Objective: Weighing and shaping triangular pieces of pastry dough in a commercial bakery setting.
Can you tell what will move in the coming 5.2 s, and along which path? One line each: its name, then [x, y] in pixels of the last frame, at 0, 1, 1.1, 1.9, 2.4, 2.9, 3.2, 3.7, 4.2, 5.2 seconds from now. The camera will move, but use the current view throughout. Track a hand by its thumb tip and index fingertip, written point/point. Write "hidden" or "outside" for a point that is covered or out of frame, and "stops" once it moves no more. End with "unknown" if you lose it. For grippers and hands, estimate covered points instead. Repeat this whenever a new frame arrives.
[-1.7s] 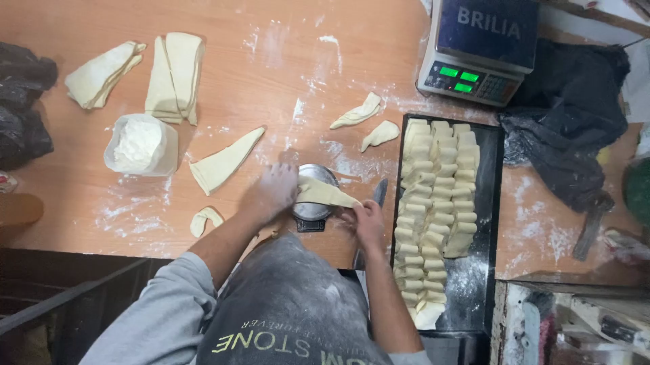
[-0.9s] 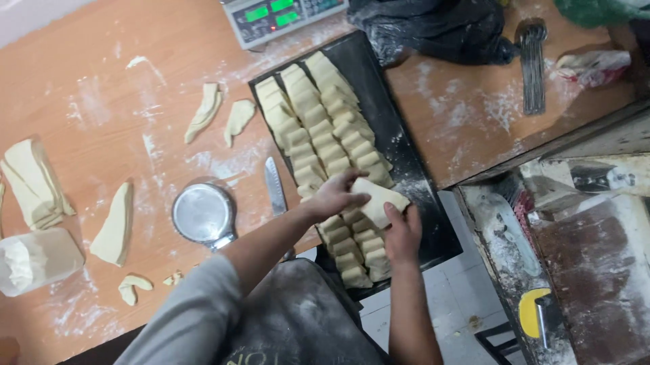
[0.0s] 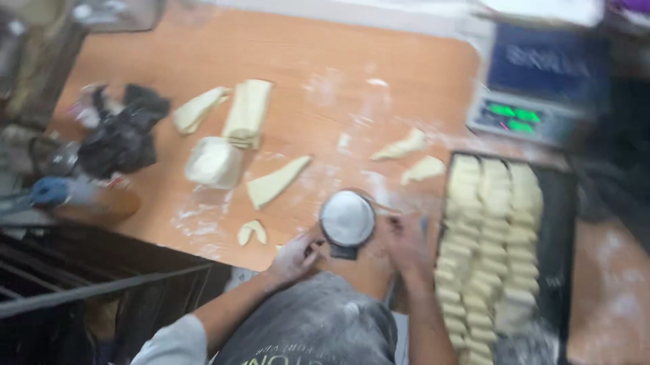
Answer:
triangular dough piece: [274, 184] [279, 203] [281, 221] [321, 217] [311, 202] stops
small dough scrap: [251, 232] [251, 232] [251, 232] [251, 232] [251, 232] [251, 232] [241, 223] [258, 233] [290, 275] [280, 280]
left hand: [318, 248]/[322, 238] [278, 201]/[282, 205] [281, 227]/[282, 221] [308, 205]/[298, 198] [288, 254]/[280, 232] [293, 269]/[290, 251] [245, 236]/[243, 226] [238, 230]/[235, 224] [262, 278]/[266, 270] [273, 298]/[276, 298]
right hand: [384, 227]/[390, 219] [268, 211]/[282, 203] [274, 227]/[293, 199] [343, 229]/[350, 229] [358, 236]/[365, 234] [293, 263]/[291, 253] [317, 216]/[317, 206] [307, 260]/[310, 251] [268, 280]/[274, 269] [301, 246]/[300, 243]

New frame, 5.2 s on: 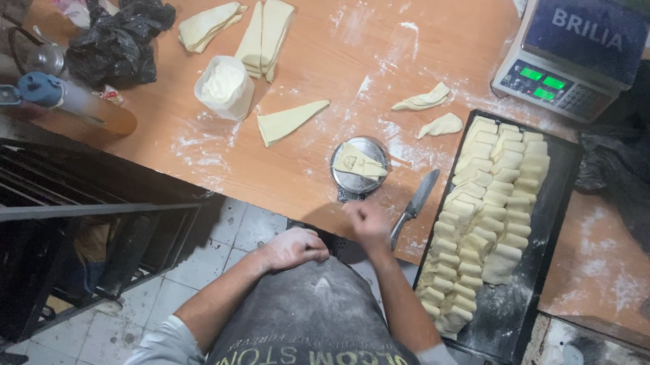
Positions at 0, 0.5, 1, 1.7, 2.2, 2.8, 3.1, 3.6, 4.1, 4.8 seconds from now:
triangular dough piece: [359, 163] [359, 163] [359, 163] [361, 173] [365, 177] [404, 204] [449, 269] [509, 293] [504, 281] [504, 281]
small dough scrap: [307, 238] [303, 239] [265, 182] [266, 188] stops
left hand: [324, 256]/[322, 256] [310, 244]/[304, 233] [310, 183]/[310, 174] [353, 196]/[357, 162] [354, 178]/[359, 156] [400, 211]/[398, 205] [454, 235]/[455, 241] [511, 290]/[532, 281] [346, 175]/[346, 164] [282, 135]/[275, 123]
right hand: [350, 210]/[347, 207] [371, 219]/[369, 212] [383, 252]/[382, 246] [376, 219]/[376, 212] [372, 189]/[384, 184] [413, 217]/[416, 217] [457, 276]/[464, 269] [505, 314]/[531, 318] [498, 287]/[511, 283] [279, 149]/[295, 133]

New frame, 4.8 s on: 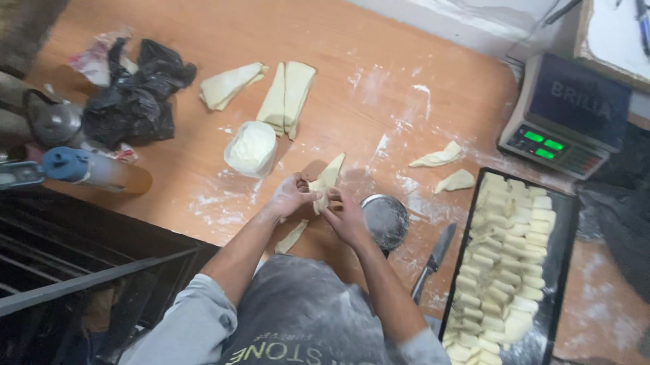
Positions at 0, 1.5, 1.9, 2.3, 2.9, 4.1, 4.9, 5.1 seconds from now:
triangular dough piece: [323, 188] [376, 236] [374, 225] stops
small dough scrap: [290, 237] [290, 237] [290, 237] [277, 233] [342, 280] [334, 290] [331, 297] [335, 296]
left hand: [320, 195]/[311, 182] [361, 197]/[347, 207] [353, 206]/[345, 204] [285, 246]/[269, 236] [343, 282]/[342, 280] [331, 292]/[334, 294] [330, 298]/[327, 293] [335, 293]/[332, 294]
right hand: [324, 210]/[335, 194] [420, 265]/[418, 274] [405, 244]/[398, 241] [410, 251]/[414, 244] [352, 284]/[348, 279] [335, 298]/[336, 288] [337, 303]/[339, 286] [340, 309]/[342, 286]

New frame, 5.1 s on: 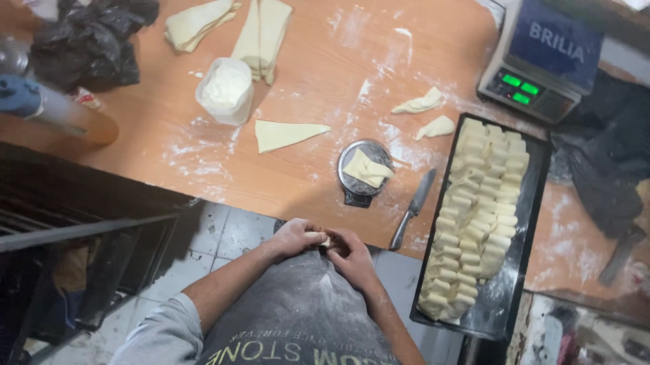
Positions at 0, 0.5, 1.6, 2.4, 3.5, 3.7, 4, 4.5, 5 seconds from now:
triangular dough piece: [366, 169] [366, 169] [359, 172] [359, 175] [376, 193] [376, 195] [374, 189] [369, 187] [367, 187]
small dough scrap: [324, 241] [334, 235] [255, 183] [264, 187] stops
left hand: [324, 237]/[321, 239] [336, 232]/[331, 241] [306, 186]/[304, 176] [344, 180]/[341, 174] [367, 165]/[368, 156] [363, 180]/[360, 173] [368, 175]/[364, 161] [360, 166]/[356, 157] [352, 194]/[364, 174]
right hand: [329, 251]/[331, 230] [340, 241]/[342, 229] [380, 177]/[375, 160] [389, 190]/[390, 177] [403, 221]/[404, 217] [401, 223]/[400, 217] [394, 221]/[394, 215] stops

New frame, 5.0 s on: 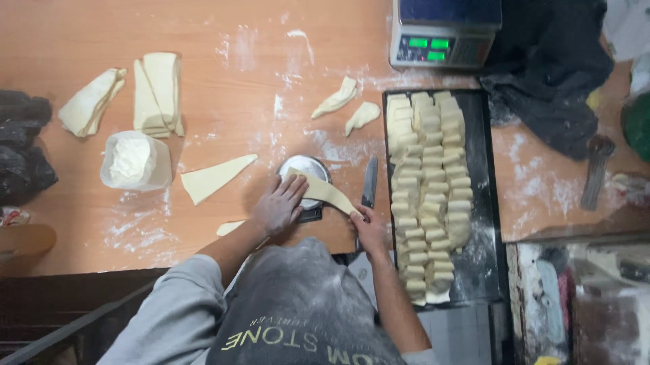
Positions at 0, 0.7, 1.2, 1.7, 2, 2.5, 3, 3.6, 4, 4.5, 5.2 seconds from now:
triangular dough piece: [322, 191] [331, 195] [418, 231] [463, 242] [472, 233] [462, 233] stops
triangular dough piece: [213, 178] [213, 178] [213, 178] [213, 178] [213, 178] [213, 178] [241, 168] [262, 197] [280, 178] [268, 178] [268, 178]
small dough scrap: [230, 228] [230, 228] [230, 228] [230, 228] [230, 228] [230, 228] [230, 228] [230, 228] [230, 228] [217, 234] [283, 256]
left hand: [302, 207]/[305, 183] [309, 190]/[299, 183] [425, 212]/[426, 222] [480, 237]/[484, 222] [493, 228]/[497, 209] [269, 186]/[265, 180] [229, 181]/[222, 166] [244, 163]/[240, 174] [260, 167]/[251, 171] [204, 240]/[200, 230] [265, 260]/[272, 262]
right hand: [353, 213]/[354, 208] [364, 215]/[366, 207] [420, 230]/[428, 224] [489, 253]/[487, 250] [481, 242]/[499, 230] [469, 233]/[481, 230] [283, 207]/[290, 183] [291, 213]/[289, 214] [317, 189]/[320, 187] [321, 220]/[320, 214] [267, 265]/[268, 253]

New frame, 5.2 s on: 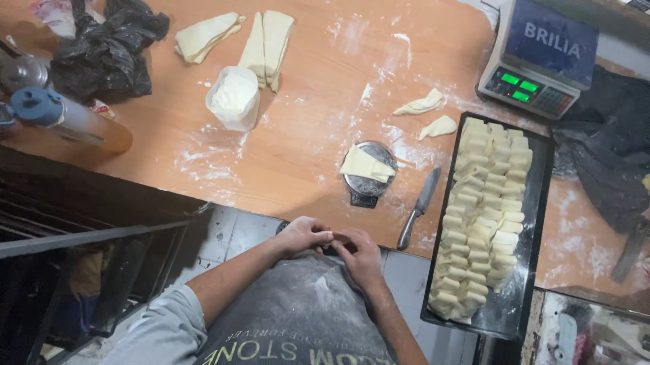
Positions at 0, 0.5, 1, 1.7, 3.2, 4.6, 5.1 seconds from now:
small dough scrap: [327, 239] [313, 251] [302, 232] [346, 240] [317, 197] [282, 187] hidden
left hand: [331, 236]/[332, 240] [308, 254]/[315, 254] [308, 232]/[304, 228] [355, 237]/[343, 241] [317, 192]/[313, 189] [341, 182]/[352, 168] [348, 161]/[342, 150]
right hand: [338, 241]/[340, 231] [341, 229]/[339, 223] [340, 213]/[338, 203] [355, 245]/[355, 232] [323, 196]/[324, 179] [377, 174]/[386, 170] [410, 196]/[411, 195]

